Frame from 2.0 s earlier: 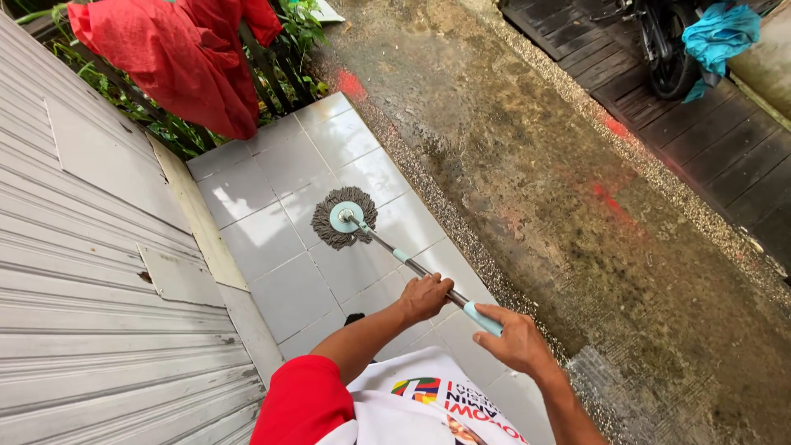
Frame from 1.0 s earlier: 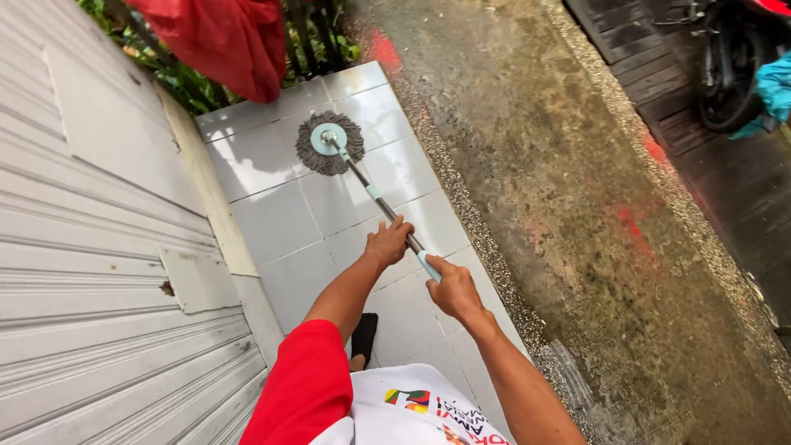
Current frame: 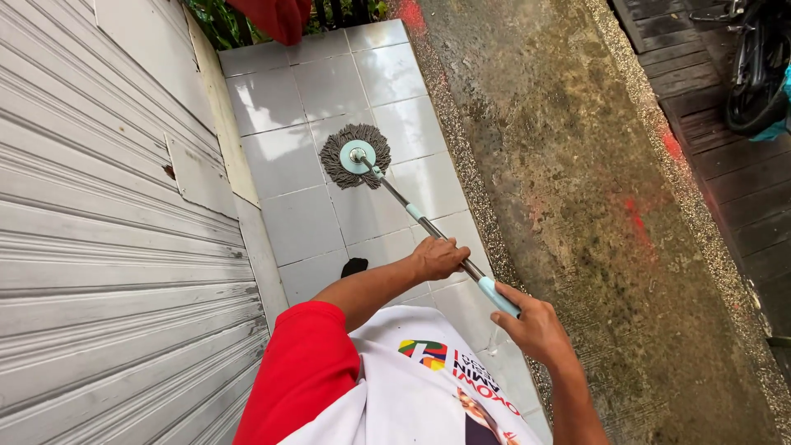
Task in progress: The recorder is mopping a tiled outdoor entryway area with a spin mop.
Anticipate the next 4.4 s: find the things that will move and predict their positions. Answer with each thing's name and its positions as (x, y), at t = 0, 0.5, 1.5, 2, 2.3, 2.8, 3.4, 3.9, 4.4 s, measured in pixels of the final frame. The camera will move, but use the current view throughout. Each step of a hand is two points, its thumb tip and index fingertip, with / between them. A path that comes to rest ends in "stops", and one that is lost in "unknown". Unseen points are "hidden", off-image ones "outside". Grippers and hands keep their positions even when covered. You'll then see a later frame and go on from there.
spin mop with light blue and steel handle: (414, 211) (387, 180) (359, 147) (394, 205) (380, 198) (337, 127) (341, 139) (391, 230) (375, 228)
left hand: (463, 267)/(457, 258) (427, 236)/(431, 223) (392, 203)/(400, 193) (444, 261)/(441, 247) (426, 254)/(426, 238) (378, 184)/(381, 172) (383, 196)/(387, 185) (442, 287)/(442, 270) (427, 280)/(427, 263)
right hand: (497, 320)/(500, 288) (455, 276)/(452, 249) (424, 240)/(414, 214) (487, 308)/(473, 279) (460, 296)/(449, 269) (400, 211)/(391, 187) (406, 226)/(394, 201) (486, 340)/(469, 310) (468, 327)/(451, 301)

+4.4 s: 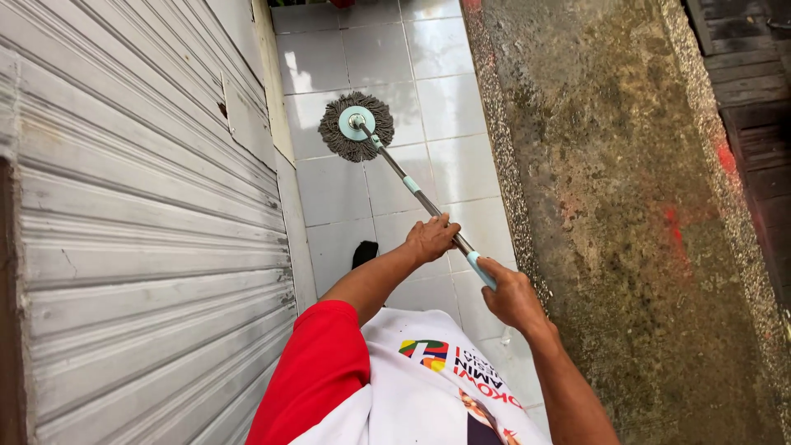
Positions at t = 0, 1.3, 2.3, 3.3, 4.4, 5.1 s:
spin mop with light blue and steel handle: (410, 184) (356, 113) (363, 148) (342, 115) (378, 210) (345, 164)
left hand: (453, 246)/(456, 229) (397, 176)/(402, 162) (407, 208)/(413, 194) (383, 179)/(389, 164) (420, 266)/(419, 253) (371, 218)/(379, 208)
right hand: (492, 292)/(479, 264) (419, 205)/(409, 178) (440, 247)/(428, 220) (412, 210)/(397, 184) (455, 319)/(441, 288) (398, 272)/(391, 242)

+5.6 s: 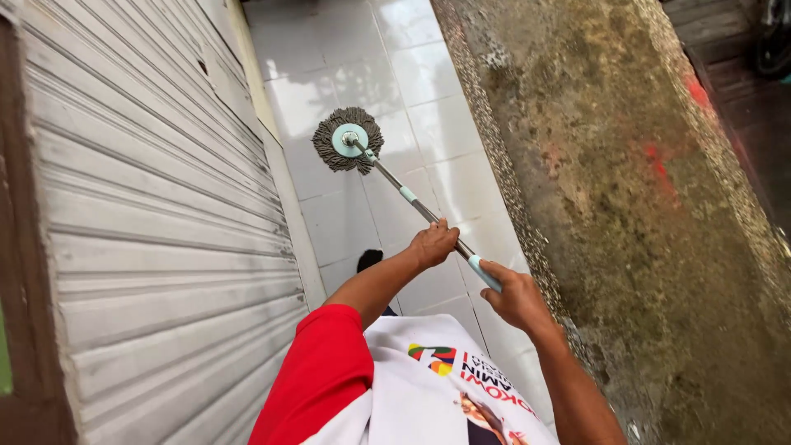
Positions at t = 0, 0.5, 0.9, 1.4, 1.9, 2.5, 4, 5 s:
spin mop with light blue and steel handle: (408, 194) (419, 225) (381, 159) (374, 130) (422, 179) (449, 211) (460, 182) (470, 154)
left hand: (451, 248)/(450, 236) (455, 276)/(454, 271) (411, 206)/(410, 205) (403, 190)/(411, 173) (456, 233)/(461, 220) (486, 268)/(493, 253) (499, 243)/(498, 221) (499, 210)/(503, 192)
right hand: (490, 296)/(484, 268) (491, 335)/(491, 300) (429, 249)/(428, 226) (425, 216)/(424, 193) (490, 274)/(487, 247) (528, 315)/(524, 287) (537, 275)/(535, 250) (545, 236)/(541, 214)

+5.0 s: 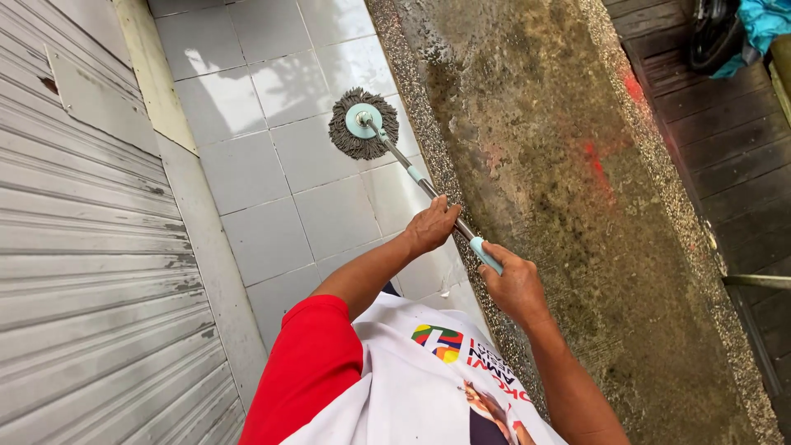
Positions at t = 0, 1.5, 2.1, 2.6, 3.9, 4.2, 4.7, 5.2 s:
spin mop with light blue and steel handle: (415, 173) (425, 190) (437, 200) (407, 134) (429, 194) (434, 210) (418, 183) (403, 158)
left hand: (450, 227)/(456, 207) (455, 247)/(462, 229) (468, 257)/(471, 239) (432, 199)/(435, 182) (457, 256)/(458, 238) (463, 270)/(463, 255) (441, 238)/(446, 229) (423, 217)/(429, 201)
right hand: (485, 274)/(483, 250) (492, 311)/(490, 277) (509, 316)/(505, 286) (461, 241)/(459, 213) (502, 316)/(493, 284) (509, 338)/(501, 301) (481, 296)/(477, 267) (457, 268)/(452, 240)

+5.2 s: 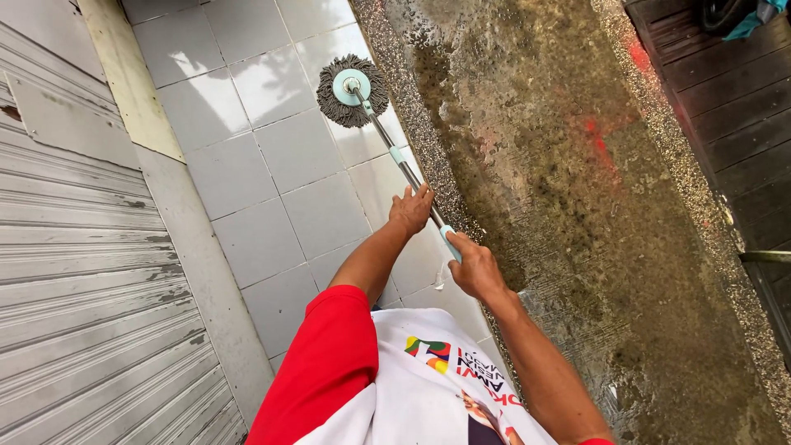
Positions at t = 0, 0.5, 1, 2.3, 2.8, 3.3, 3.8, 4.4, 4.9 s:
spin mop with light blue and steel handle: (397, 156) (421, 208) (427, 219) (390, 179) (419, 242) (381, 205) (341, 137) (349, 147) (370, 237)
left hand: (423, 213)/(429, 195) (461, 264)/(461, 247) (471, 273)/(472, 258) (433, 240)/(434, 222) (468, 299)/(465, 282) (430, 261)/(428, 244) (385, 197)/(389, 180) (391, 205)/(394, 187) (421, 289)/(418, 273)
right hand: (457, 266)/(450, 238) (510, 335)/(496, 301) (525, 341)/(515, 303) (468, 297)/(456, 265) (514, 381)/(507, 343) (460, 321)/(455, 294) (402, 240)/(398, 214) (409, 258)/(406, 230) (445, 370)/(445, 333)

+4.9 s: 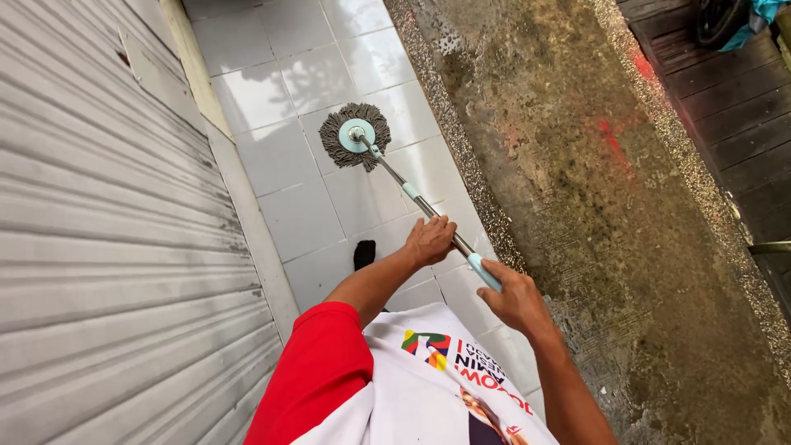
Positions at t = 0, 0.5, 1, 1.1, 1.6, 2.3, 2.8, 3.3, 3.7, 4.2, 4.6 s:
spin mop with light blue and steel handle: (410, 190) (415, 183) (366, 113) (361, 108) (368, 136) (408, 183) (371, 142) (340, 118) (359, 146) (404, 214) (386, 193)
left hand: (451, 246)/(448, 232) (454, 237)/(453, 222) (402, 175)/(402, 158) (394, 169)/(397, 152) (403, 194)/(405, 181) (452, 239)/(448, 226) (413, 201)/(413, 184) (375, 179)/(379, 163) (392, 202)/(398, 188) (452, 265)/(441, 252) (430, 244)/(428, 229)
right hand: (486, 295)/(483, 265) (491, 282)/(485, 255) (423, 202)/(416, 178) (416, 194)/(409, 171) (434, 228)/(424, 204) (496, 283)/(482, 254) (440, 234)/(432, 209) (395, 206)/(385, 181) (422, 240)/(411, 214) (488, 317)/(483, 285) (463, 289)/(457, 262)

